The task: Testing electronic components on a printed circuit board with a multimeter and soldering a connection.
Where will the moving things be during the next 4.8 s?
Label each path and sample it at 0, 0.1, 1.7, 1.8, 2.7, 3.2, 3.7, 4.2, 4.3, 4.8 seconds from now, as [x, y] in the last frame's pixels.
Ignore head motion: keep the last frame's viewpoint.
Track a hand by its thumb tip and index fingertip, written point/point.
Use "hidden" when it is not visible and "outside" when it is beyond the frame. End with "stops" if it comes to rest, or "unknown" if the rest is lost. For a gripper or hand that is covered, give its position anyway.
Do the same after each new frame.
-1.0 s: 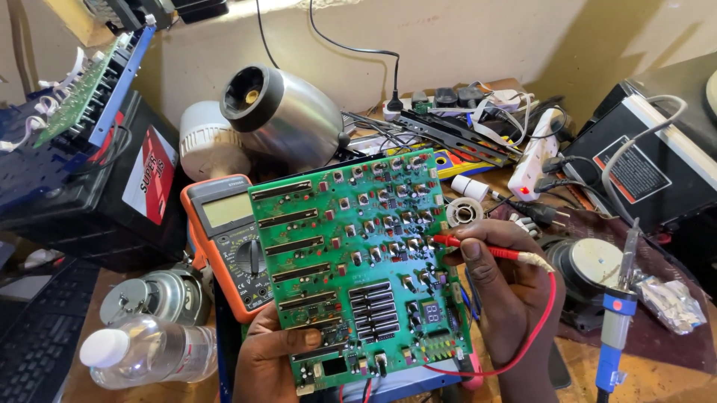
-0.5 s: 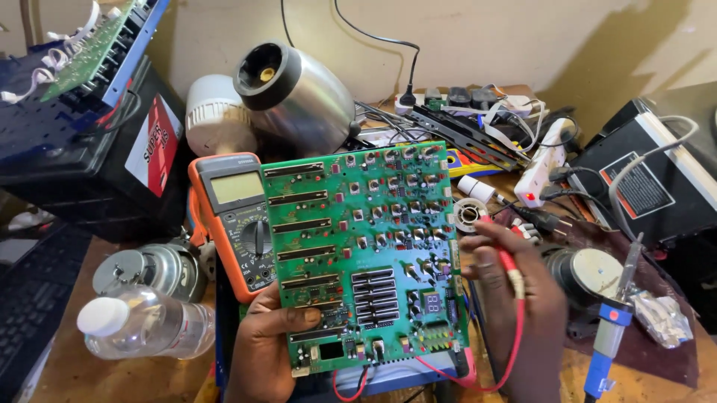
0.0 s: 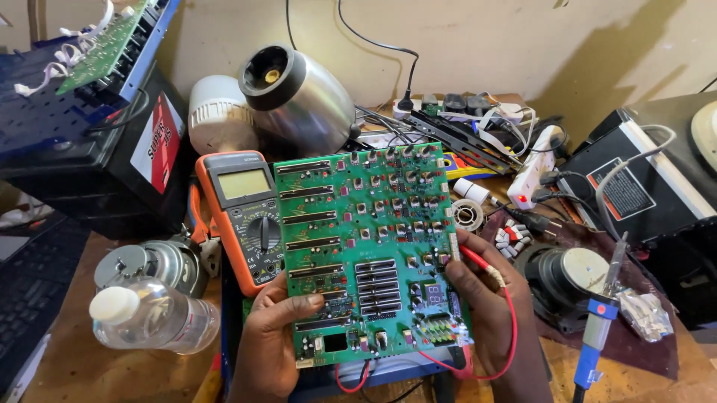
green printed circuit board: [370, 253] [374, 253] [313, 218] [301, 223] [287, 246] [289, 245] [289, 245] [290, 248] [293, 247] [303, 241]
red test probe with lead: [475, 260] [475, 262] [368, 332] [374, 328] [537, 294] [549, 302] [538, 305] stops
left hand: [313, 293]/[289, 270] [307, 283]/[310, 268] [334, 327]/[335, 308] [315, 339]/[319, 294] [298, 332]/[280, 290] [300, 335]/[284, 296] [300, 329]/[278, 283] [306, 329]/[295, 294] [304, 319]/[294, 284] [329, 284]/[321, 246]
right hand: [452, 265]/[453, 230] [447, 276]/[454, 230] [366, 383]/[336, 339] [387, 383]/[348, 329] [471, 317]/[518, 290] [485, 325]/[532, 291] [477, 323]/[535, 285] [474, 319]/[529, 284] stops

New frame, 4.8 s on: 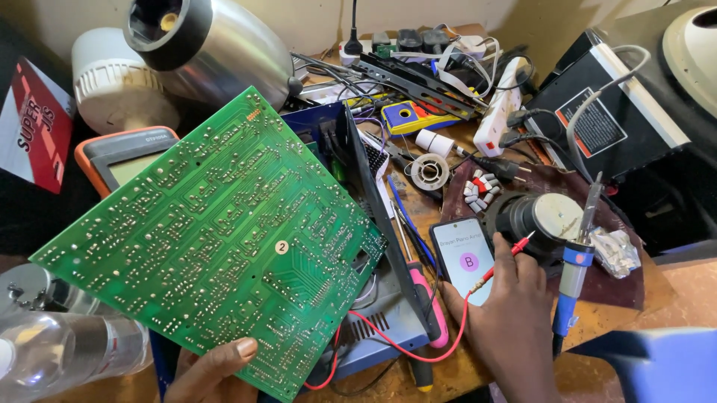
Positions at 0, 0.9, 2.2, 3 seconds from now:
green printed circuit board: [220, 243] [246, 248] [292, 269] [294, 251]
red test probe with lead: [505, 260] [486, 241] [432, 285] [327, 271]
left hand: [260, 293]/[249, 244] [249, 335]/[242, 282] [216, 290]/[224, 269] [208, 299]/[216, 262]
right hand: [448, 290]/[499, 242] [454, 300]/[484, 208] [396, 273]/[396, 237] [316, 273]/[311, 254]

